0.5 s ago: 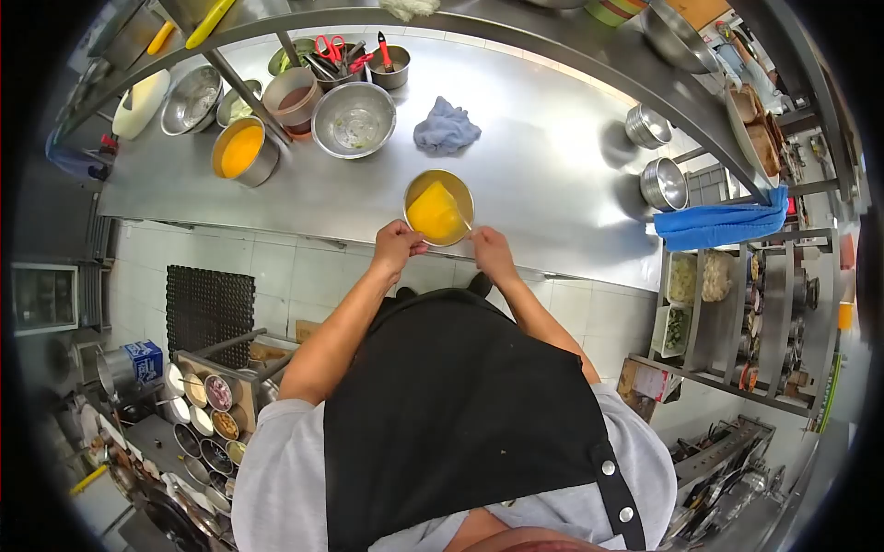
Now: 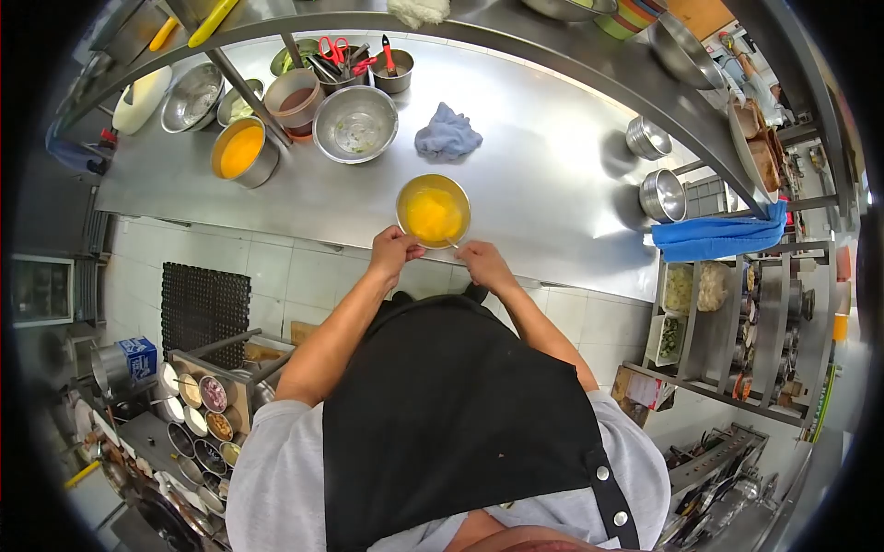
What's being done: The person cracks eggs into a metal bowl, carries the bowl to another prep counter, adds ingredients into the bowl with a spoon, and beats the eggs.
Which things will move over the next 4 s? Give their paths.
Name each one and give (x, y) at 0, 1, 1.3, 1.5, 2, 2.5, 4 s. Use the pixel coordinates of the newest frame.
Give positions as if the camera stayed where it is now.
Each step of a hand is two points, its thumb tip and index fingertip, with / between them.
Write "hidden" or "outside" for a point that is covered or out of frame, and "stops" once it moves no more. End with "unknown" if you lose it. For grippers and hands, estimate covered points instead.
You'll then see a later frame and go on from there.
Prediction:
small metal bowl of beaten eggs: (434, 211) (409, 198) (412, 199) (417, 205) (433, 209) (438, 203) (396, 162)
metal fork: (449, 240) (434, 229) (444, 219) (442, 230) (457, 218) (473, 199) hidden
left hand: (416, 231)/(409, 236) (398, 228)/(395, 227) (400, 225)/(392, 231) (403, 230)/(395, 235) (414, 232)/(408, 237) (422, 229)/(419, 231) (350, 215)/(353, 215)
right hand: (465, 242)/(465, 252) (454, 231)/(454, 236) (455, 233)/(448, 241) (455, 242)/(450, 251) (472, 220)/(466, 229) (506, 197)/(504, 197) (370, 33)/(376, 21)

